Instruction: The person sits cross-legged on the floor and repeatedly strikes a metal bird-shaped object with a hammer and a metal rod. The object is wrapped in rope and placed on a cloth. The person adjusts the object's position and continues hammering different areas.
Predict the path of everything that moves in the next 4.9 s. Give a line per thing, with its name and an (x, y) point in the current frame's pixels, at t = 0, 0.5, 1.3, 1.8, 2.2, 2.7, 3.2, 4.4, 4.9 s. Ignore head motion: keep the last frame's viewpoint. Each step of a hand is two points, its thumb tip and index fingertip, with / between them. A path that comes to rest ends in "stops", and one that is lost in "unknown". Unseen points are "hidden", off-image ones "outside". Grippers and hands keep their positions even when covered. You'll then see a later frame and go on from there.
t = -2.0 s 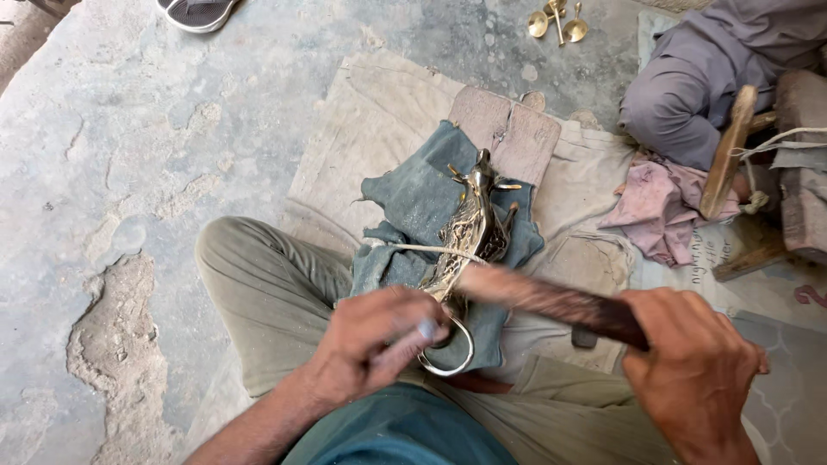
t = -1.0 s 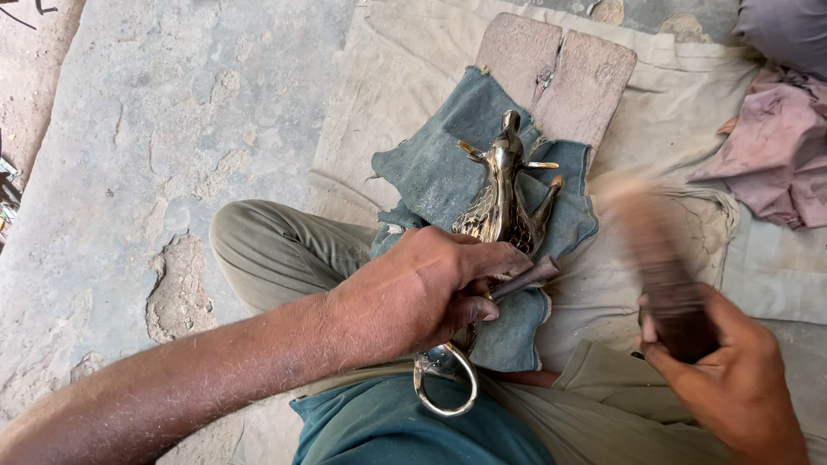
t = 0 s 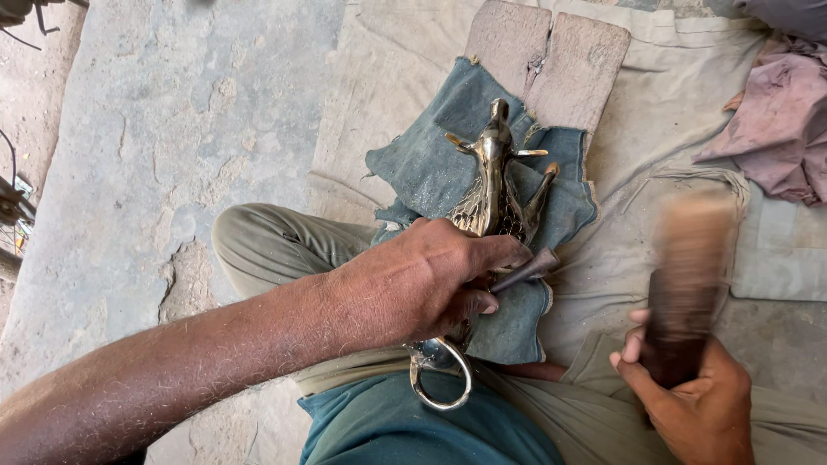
wooden mallet stick: (685, 294) (689, 298) (773, 455) outside outside outside outside outside outside
metal chisel rod: (522, 271) (528, 281) (567, 394) (584, 423) (591, 419) (593, 417) (596, 418) (543, 349) (506, 294)
left hand: (491, 316)/(528, 269) (495, 318)/(529, 270) (527, 404)/(617, 404) (529, 420)/(616, 439) (536, 411)/(634, 432) (537, 408)/(634, 431) (538, 412)/(633, 433) (525, 378)/(562, 342) (513, 341)/(502, 303)
right hand: (624, 358)/(640, 321) (620, 367)/(632, 329) (610, 427)/(623, 405) outside outside outside outside outside/(767, 444) outside

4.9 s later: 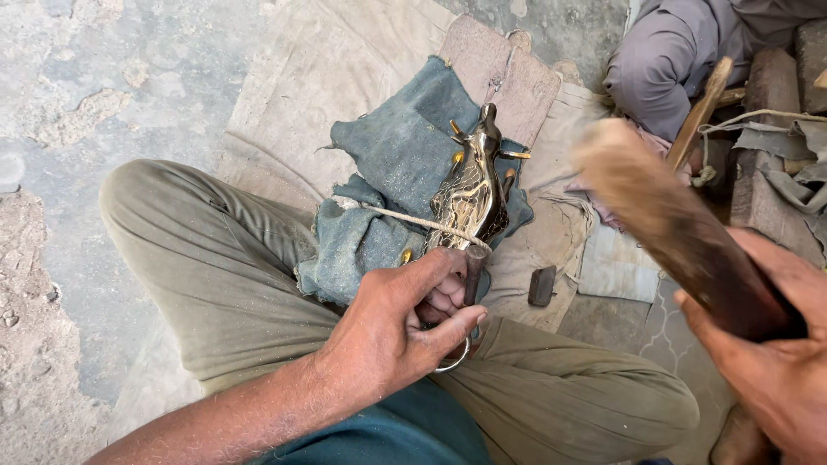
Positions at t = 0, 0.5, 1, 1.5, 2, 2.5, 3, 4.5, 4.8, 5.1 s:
wooden mallet stick: (685, 232) (589, 264) (739, 139) (609, 261) (629, 269) (767, 244) (758, 358) (690, 204) (689, 202) (716, 197)
metal chisel rod: (472, 276) (475, 295) (464, 282) (472, 287) (479, 288) (507, 288) (468, 269) (489, 294) (485, 291) (489, 313)
left hand: (475, 319)/(468, 285) (479, 327)/(470, 292) (476, 322)/(463, 278) (476, 324)/(472, 274) (481, 328)/(480, 272) (495, 329)/(514, 264) (480, 318)/(478, 260) (484, 336)/(483, 278) (478, 337)/(477, 278) (481, 352)/(483, 300)
right hand: (693, 314)/(714, 248) (654, 291)/(632, 235) (675, 278)/(665, 227) (644, 294)/(644, 241) (665, 308)/(678, 263) (695, 317)/(714, 313) (721, 308)/(745, 282) (685, 312)/(690, 237) (661, 308)/(674, 260) (665, 326)/(681, 284)

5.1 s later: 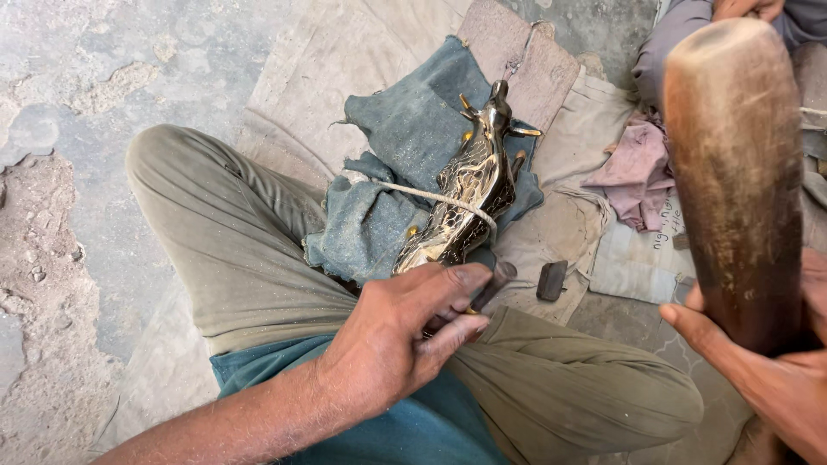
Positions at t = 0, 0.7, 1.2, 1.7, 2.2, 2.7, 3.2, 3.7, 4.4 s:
wooden mallet stick: (737, 187) (758, 261) (636, 312) (665, 309) (762, 370) (776, 351) (694, 376) outside hidden
metal chisel rod: (491, 287) (498, 293) (503, 302) (510, 313) (519, 336) (525, 335) (527, 351) (538, 362) (557, 400)
left hand: (481, 325)/(486, 273) (480, 322)/(498, 277) (477, 328)/(505, 283) (479, 338)/(517, 293) (481, 352)/(531, 319) (489, 357)/(546, 321) (490, 366)/(551, 334) (491, 383)/(562, 358) (502, 397)/(564, 396)
right hand: (675, 320)/(694, 277) (694, 322)/(708, 314) (669, 360)/(675, 320) (667, 358)/(675, 324) (681, 372)/(693, 335) (673, 369)/(688, 358) (682, 387)/(695, 376) outside/(781, 373) outside

